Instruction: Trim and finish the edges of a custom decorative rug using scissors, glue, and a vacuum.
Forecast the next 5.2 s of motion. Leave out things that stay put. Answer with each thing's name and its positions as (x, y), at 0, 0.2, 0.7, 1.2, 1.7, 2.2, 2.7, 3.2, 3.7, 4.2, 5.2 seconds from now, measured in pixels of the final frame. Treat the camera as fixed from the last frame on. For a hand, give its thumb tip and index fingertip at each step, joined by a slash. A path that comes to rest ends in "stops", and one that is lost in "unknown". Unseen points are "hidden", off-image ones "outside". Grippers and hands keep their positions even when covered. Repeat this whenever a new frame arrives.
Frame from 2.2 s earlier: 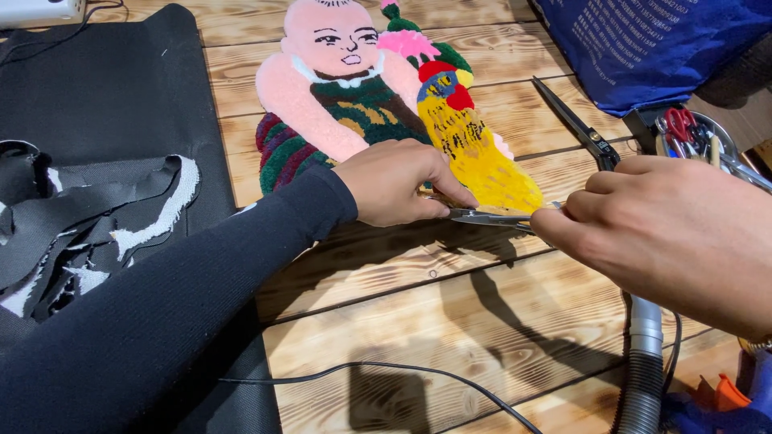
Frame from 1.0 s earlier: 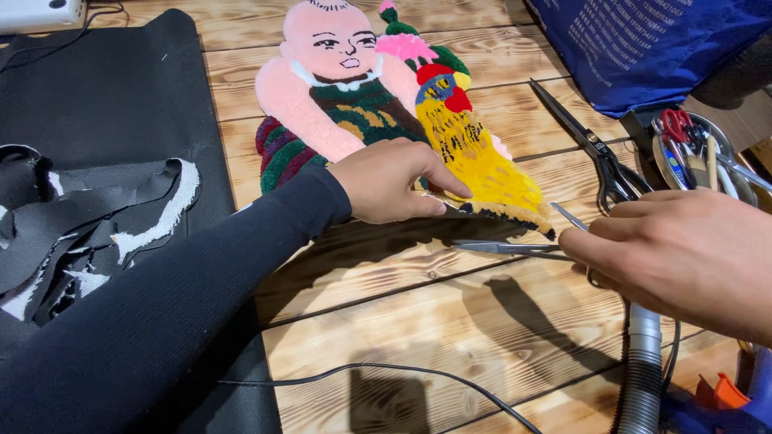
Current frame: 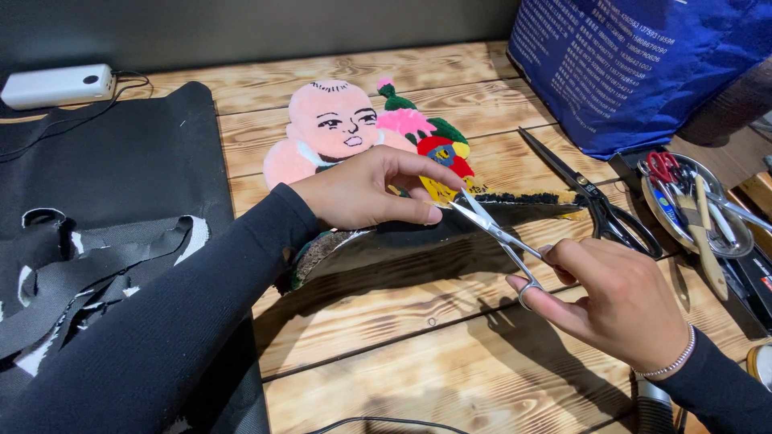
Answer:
slim silver scissors: (501, 237) (506, 233) (521, 238) (512, 233) (507, 231) (499, 229) (495, 229) (531, 217) (523, 255) (518, 249) (511, 274)
left hand: (436, 219)/(462, 191) (438, 218)/(451, 188) (439, 219)/(468, 193) (442, 222)/(463, 203) (441, 222)/(461, 205) (441, 224)/(461, 205) (439, 224)/(456, 205) (438, 225)/(467, 194) (439, 229)/(469, 205) (438, 227)/(462, 203) (438, 223)/(451, 208)
right hand: (516, 289)/(552, 270) (518, 285)/(555, 267) (538, 288)/(572, 268) (534, 278)/(563, 255) (524, 272)/(568, 256) (520, 277)/(554, 257) (516, 275)/(551, 256) (542, 275)/(573, 249) (552, 301)/(588, 289) (549, 298)/(589, 286) (531, 334)/(567, 315)

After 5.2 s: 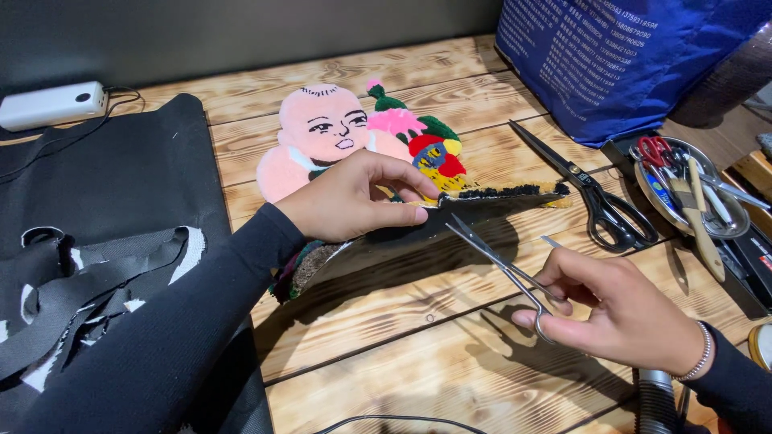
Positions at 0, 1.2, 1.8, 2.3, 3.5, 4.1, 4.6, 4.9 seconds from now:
tufted rug with child and rooster design: (386, 148) (422, 205) (486, 273) (440, 308) (400, 312) stops
slim silver scissors: (503, 265) (626, 209) (758, 224) (665, 236) (597, 258) (585, 258) (578, 263) (578, 272)
left hand: (425, 219)/(438, 203) (538, 295)/(511, 264) (493, 342)/(496, 281) (376, 266)/(370, 244) (516, 314)/(475, 296) (520, 322)/(487, 308) (529, 337)/(492, 301) (540, 351)/(510, 305)
right hand: (526, 323)/(561, 303) (583, 235)/(593, 219) (735, 245)/(715, 256) (604, 300)/(611, 276) (669, 292)/(629, 253) (673, 269)/(630, 238) (670, 263)/(620, 235) (666, 258)/(619, 242)

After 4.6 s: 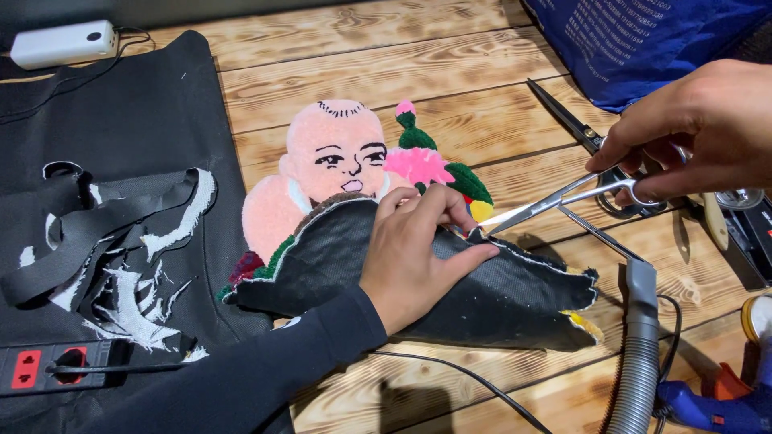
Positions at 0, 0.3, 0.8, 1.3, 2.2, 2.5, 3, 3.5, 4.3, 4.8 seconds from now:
slim silver scissors: (557, 200) (556, 209) (557, 211) (564, 223) (568, 236) (569, 246) (573, 240) stops
left hand: (492, 256)/(460, 220) (501, 270)/(475, 224) (501, 272)/(480, 222) (497, 284)/(484, 227) (499, 293)/(491, 235) stops
right hand: (645, 199)/(603, 173) (643, 195)/(601, 179) (638, 190)/(603, 182) (630, 209)/(607, 200) (636, 230)/(619, 229) (652, 251)/(631, 238) (653, 239)/(630, 231) (654, 247)/(629, 231) (655, 245)/(631, 231) (656, 235)/(632, 229)

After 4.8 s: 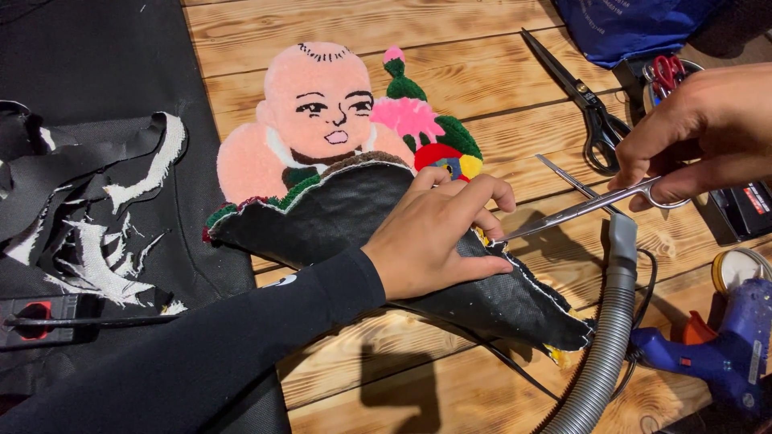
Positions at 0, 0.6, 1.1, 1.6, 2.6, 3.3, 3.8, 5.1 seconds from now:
slim silver scissors: (575, 211) (577, 211) (578, 210) (575, 209) (579, 209) (566, 199) (564, 207) (569, 231)
left hand: (507, 272)/(505, 209) (508, 274)/(506, 210) (510, 277)/(505, 210) (509, 278)/(508, 212) (512, 277)/(509, 210) (510, 285)/(513, 214) (508, 292)/(520, 220) (505, 304)/(524, 229)
right hand: (663, 206)/(637, 199) (664, 215)/(635, 205) (669, 211)/(632, 202) (665, 206)/(634, 201) (670, 206)/(642, 193) (631, 190)/(599, 177) (625, 189)/(628, 177) (648, 233)/(625, 217)

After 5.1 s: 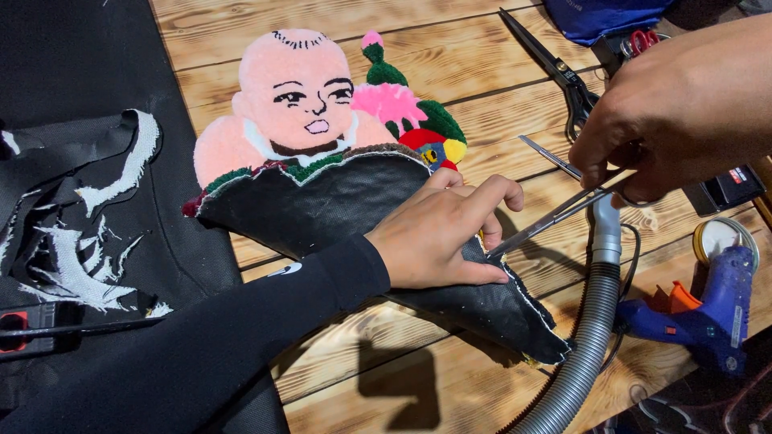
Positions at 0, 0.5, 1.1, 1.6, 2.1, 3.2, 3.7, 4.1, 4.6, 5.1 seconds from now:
slim silver scissors: (561, 212) (559, 212) (558, 220) (555, 244) (571, 182) (563, 177) (565, 181) (567, 183) (574, 190) (604, 250)
left hand: (501, 288)/(517, 212) (500, 288)/(517, 213) (500, 285)/(516, 210) (491, 265)/(504, 191) (484, 258)/(503, 188) (494, 232)/(488, 186) (502, 241)/(505, 209) (499, 282)/(486, 231) (488, 281)/(482, 222) (490, 258)/(478, 210)
right hand: (638, 211)/(614, 196) (636, 209)/(611, 195) (647, 216)/(612, 198) (591, 280)/(590, 268) (516, 256)/(517, 228) (511, 248)/(515, 229) (513, 251)/(516, 232) (510, 263)/(512, 237) (562, 252)/(554, 247) (601, 333)/(592, 303)

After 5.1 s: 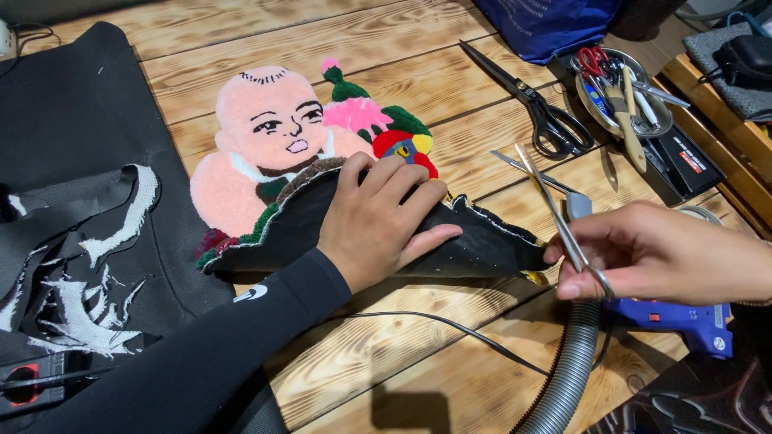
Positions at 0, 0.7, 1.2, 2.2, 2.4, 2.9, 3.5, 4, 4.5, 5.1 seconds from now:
slim silver scissors: (560, 221) (520, 235) (465, 128) (445, 119) (464, 124) (542, 250) (533, 245) (525, 237) (526, 237) (526, 217)
left hand: (455, 231)/(438, 191) (462, 231)/(450, 198) (464, 239)/(452, 201) (464, 239)/(452, 195) (460, 230)/(447, 191) (458, 235)/(443, 199) stops
right hand: (567, 292)/(560, 271) (543, 294)/(536, 257) (481, 182)/(473, 176) (459, 165)/(448, 159) (489, 181)/(477, 164) (592, 302)/(603, 273) (570, 297)/(597, 270) (561, 286)/(586, 257) (566, 280)/(583, 246) (583, 249)/(582, 219)

